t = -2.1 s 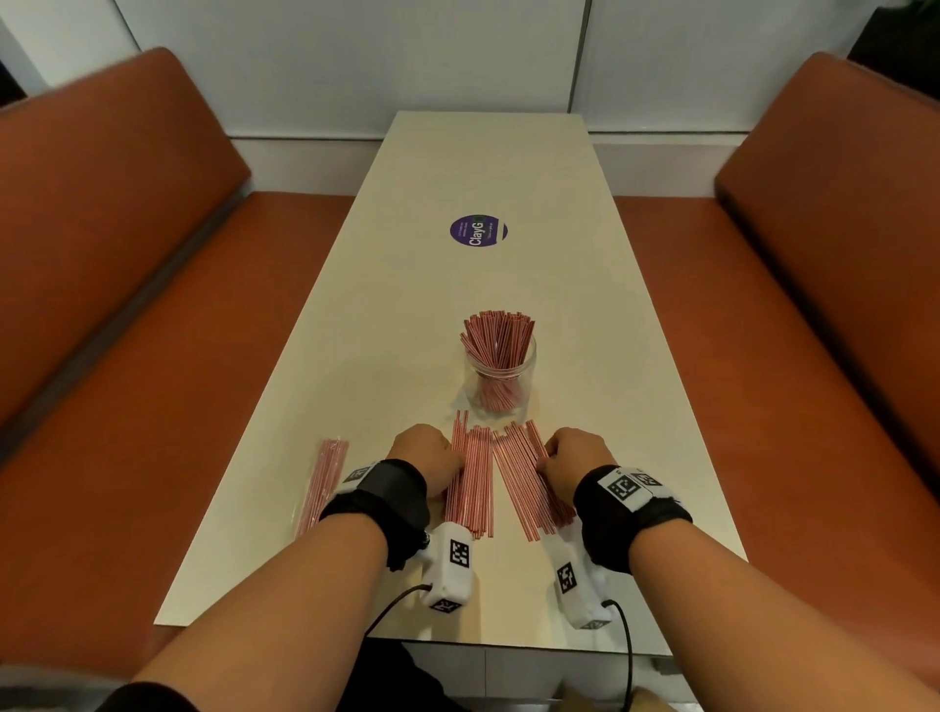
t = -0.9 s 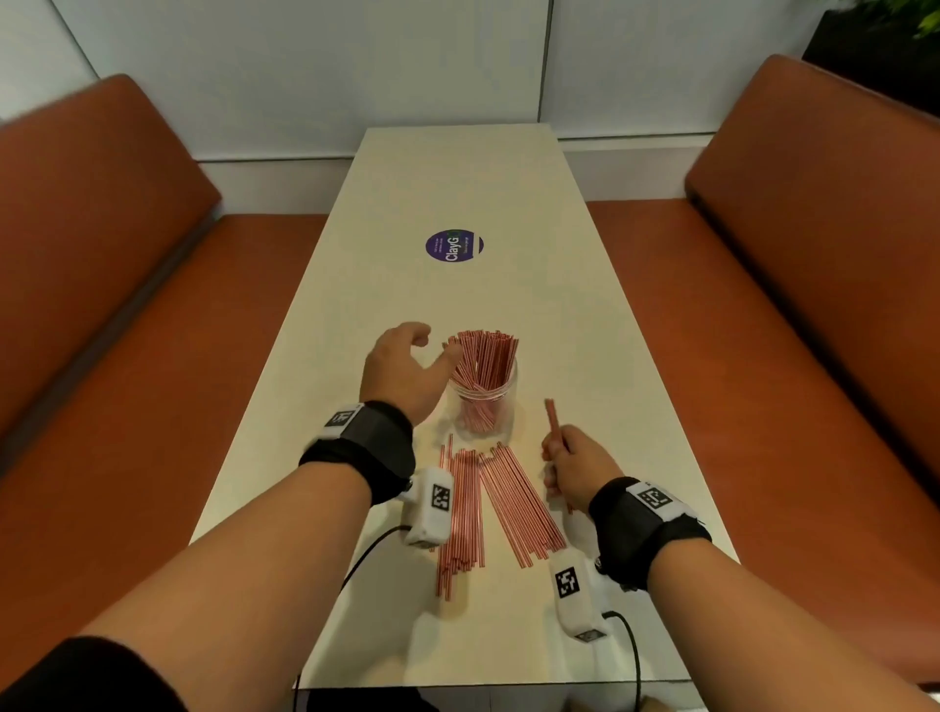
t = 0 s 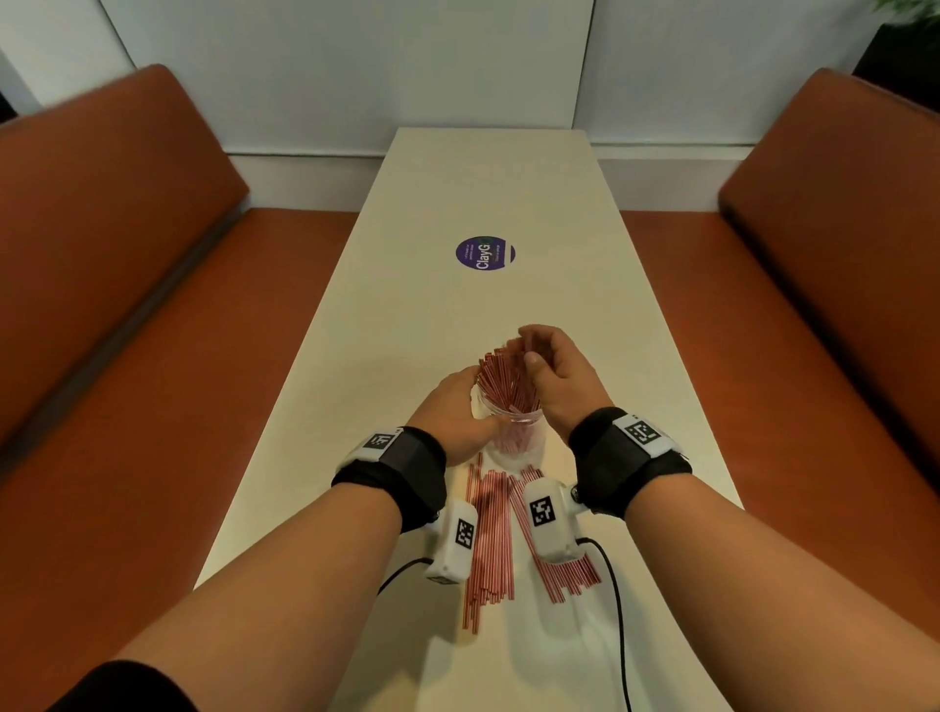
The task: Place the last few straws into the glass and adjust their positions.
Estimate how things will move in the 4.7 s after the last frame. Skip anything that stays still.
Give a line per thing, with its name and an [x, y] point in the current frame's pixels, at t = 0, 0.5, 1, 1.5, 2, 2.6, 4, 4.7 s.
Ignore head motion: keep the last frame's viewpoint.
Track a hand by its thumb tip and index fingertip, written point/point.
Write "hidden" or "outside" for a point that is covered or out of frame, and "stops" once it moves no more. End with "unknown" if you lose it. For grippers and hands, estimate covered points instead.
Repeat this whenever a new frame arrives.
bunch of red striped straws: [583, 567] [583, 567] [583, 567] [583, 567] [583, 567] [566, 544] [607, 476] [520, 376]
left hand: [514, 410]/[502, 370] [492, 383]/[491, 361] [484, 370]/[497, 365] [484, 369]/[494, 360] [479, 498]/[446, 512] [478, 508]/[461, 529] [523, 401]/[466, 369] [521, 411]/[504, 379]
right hand: [531, 354]/[515, 334] [488, 379]/[523, 320] [485, 363]/[483, 343] [491, 358]/[489, 341] [552, 488]/[583, 482] [547, 510]/[562, 518] [581, 465]/[567, 476] [516, 348]/[502, 349]

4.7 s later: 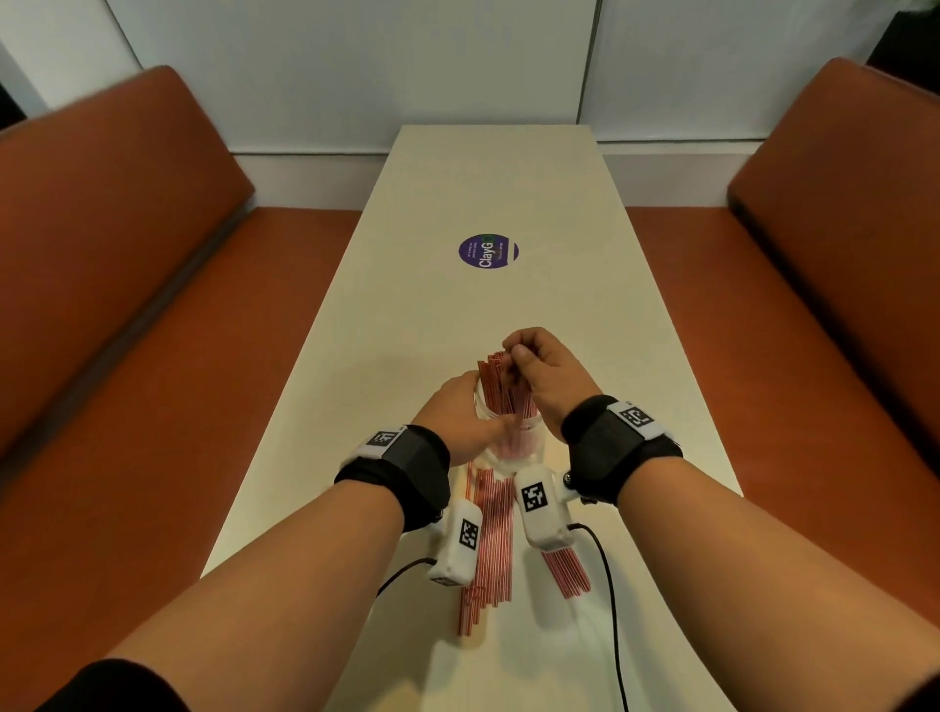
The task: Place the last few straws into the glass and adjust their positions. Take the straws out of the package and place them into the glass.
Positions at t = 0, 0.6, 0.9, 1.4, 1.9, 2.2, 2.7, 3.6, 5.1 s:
bunch of red striped straws: [482, 543] [482, 543] [476, 549] [470, 521] [447, 422] [523, 335] [533, 356] hidden hidden
bunch of red striped straws: [571, 570] [571, 570] [559, 543] [569, 536] [585, 504] [588, 498] [587, 492] [582, 339] hidden
left hand: [521, 412]/[505, 380] [466, 491]/[445, 497] [513, 528]/[466, 529] [484, 509]/[461, 526] [453, 409]/[460, 417] [527, 324]/[537, 326] [540, 346]/[539, 346] [524, 410]/[494, 363] [511, 426]/[460, 353]
right hand: [517, 348]/[502, 349] [557, 440]/[569, 450] [525, 527]/[560, 517] [549, 510]/[560, 511] [574, 489]/[573, 499] [577, 483]/[576, 502] [578, 485]/[573, 494] [565, 336]/[546, 335] [506, 357]/[507, 327]

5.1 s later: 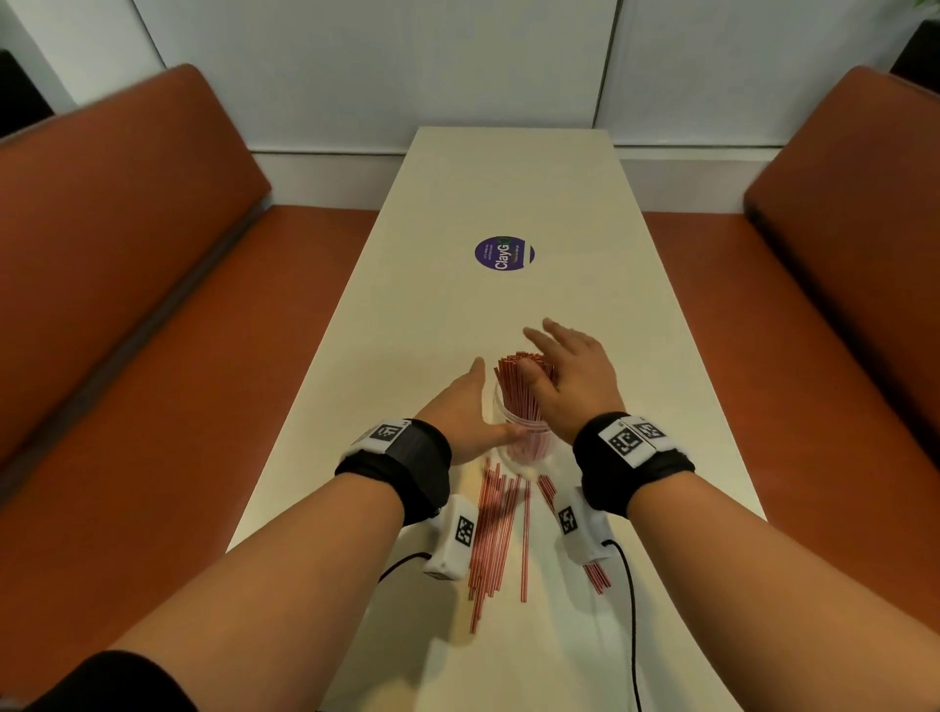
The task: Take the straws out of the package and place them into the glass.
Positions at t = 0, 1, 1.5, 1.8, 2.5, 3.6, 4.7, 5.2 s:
bunch of red striped straws: [485, 536] [489, 537] [479, 440] [505, 336] [526, 399] hidden hidden hidden
bunch of red striped straws: [593, 573] [578, 550] [575, 533] [577, 532] [576, 527] [550, 386] hidden hidden
few red striped straws: hidden hidden hidden hidden hidden [583, 568] [565, 515] [549, 514]
left hand: [528, 429]/[478, 354] [488, 518]/[472, 534] [476, 412]/[473, 436] [502, 319]/[500, 338] [500, 367]/[493, 371] [510, 388]/[500, 377] [467, 513]/[462, 517] [473, 502]/[472, 508]
right hand: [525, 359]/[526, 329] [573, 523]/[570, 526] [575, 522]/[573, 527] [573, 522]/[579, 536] [576, 518]/[572, 521] [550, 357]/[535, 353] [579, 521]/[583, 519] [574, 519]/[571, 521]

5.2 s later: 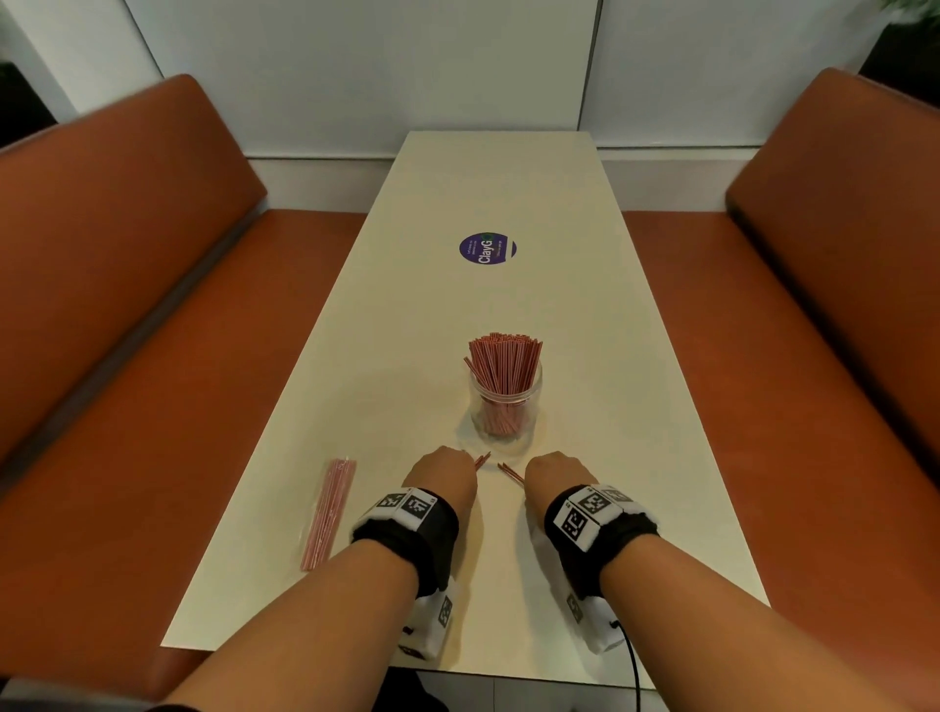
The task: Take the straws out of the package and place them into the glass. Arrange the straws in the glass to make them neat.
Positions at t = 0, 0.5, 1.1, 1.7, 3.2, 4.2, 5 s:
bunch of red striped straws: [473, 468] [451, 444] [515, 339] hidden hidden hidden hidden
few red striped straws: [520, 480] [549, 455] [567, 440] [564, 355] hidden hidden hidden
single red striped straw: hidden [453, 516] [453, 516] [453, 516] [453, 501] [461, 315] hidden
left hand: [451, 472]/[451, 479] [452, 445]/[451, 456] [516, 341]/[508, 351] [493, 390]/[468, 360] [461, 475]/[439, 485] [450, 298]/[461, 291] [493, 392]/[493, 348]
right hand: [545, 486]/[544, 490] [559, 472]/[559, 464] [569, 453]/[570, 458] [561, 359]/[538, 360] [491, 376]/[544, 328] [489, 387]/[516, 347] [485, 340]/[482, 321]

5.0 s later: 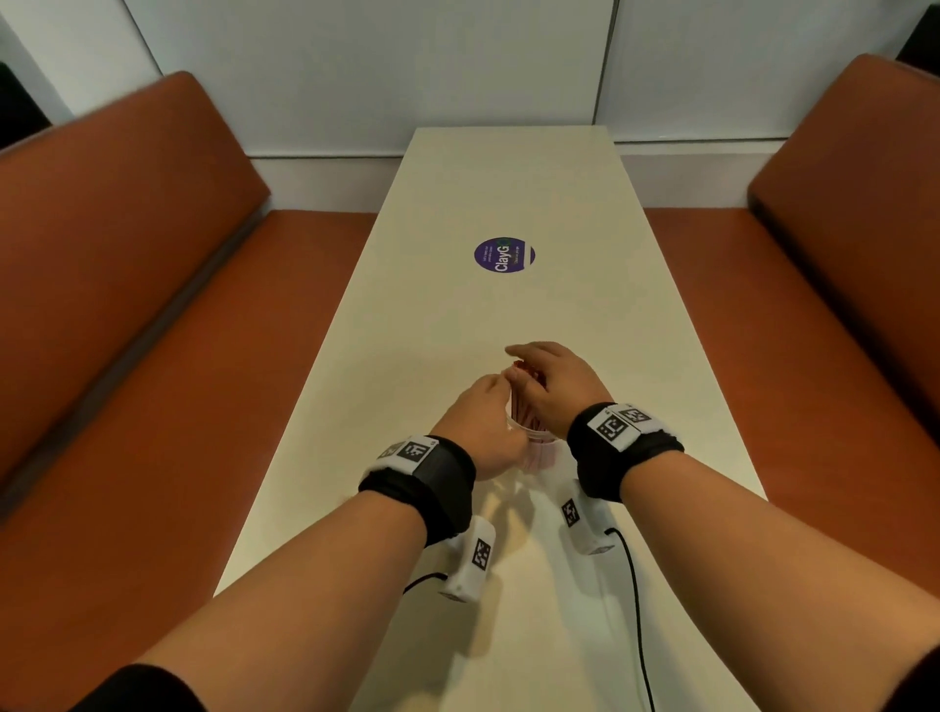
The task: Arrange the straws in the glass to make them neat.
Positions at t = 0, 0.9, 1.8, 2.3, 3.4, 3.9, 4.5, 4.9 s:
clear plastic straw package: hidden [348, 545] [401, 501] [537, 461] [517, 419] [633, 354] [611, 366] [609, 365]
pack-sized bundle of red straws: hidden [348, 545] [401, 501] [537, 461] [507, 398] [532, 370] [540, 387] hidden
left hand: [523, 427]/[520, 375] [387, 527]/[336, 514] [405, 510]/[399, 526] [551, 479]/[551, 475] [490, 330]/[509, 350] [529, 324]/[541, 337] [556, 372]/[542, 335] [576, 367]/[567, 341]
right hand: [512, 368]/[507, 345] [498, 416]/[530, 352] [520, 383]/[571, 326] [533, 403]/[503, 440] [525, 455]/[540, 496] [590, 370]/[572, 401] [559, 394]/[559, 414] [558, 390]/[555, 411]

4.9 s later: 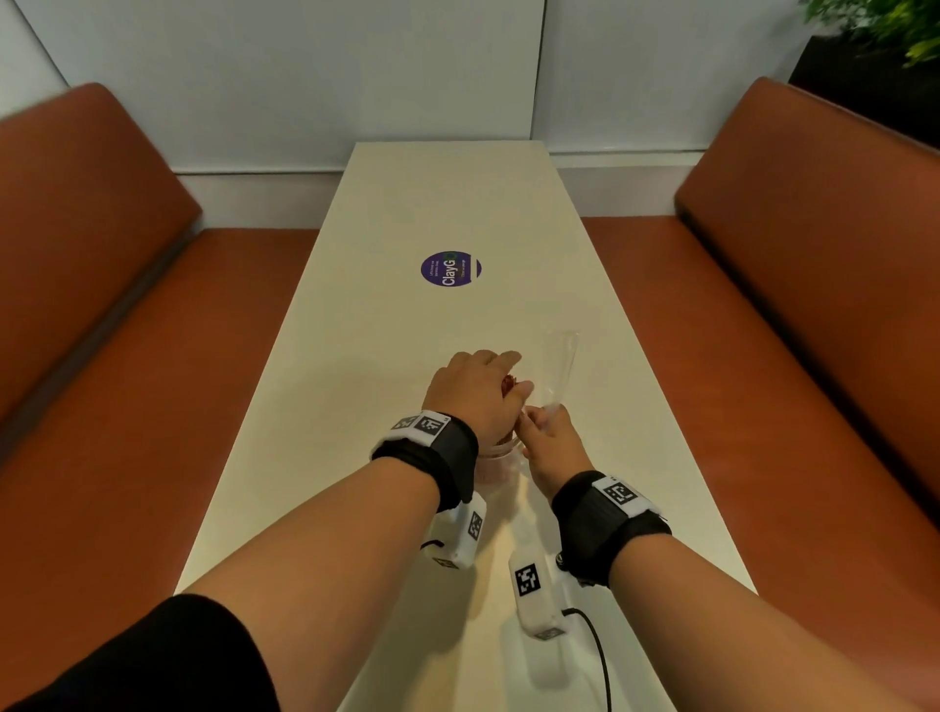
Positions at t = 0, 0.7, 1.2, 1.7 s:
clear plastic straw package: [557, 374] [557, 348] [430, 475] [428, 484]
left hand: [524, 379]/[515, 354] [524, 404]/[531, 426] [418, 485]/[422, 503] [432, 477]/[415, 543]
right hand: [509, 403]/[508, 423] [539, 371]/[487, 366] [470, 465]/[522, 397] [469, 469]/[504, 415]

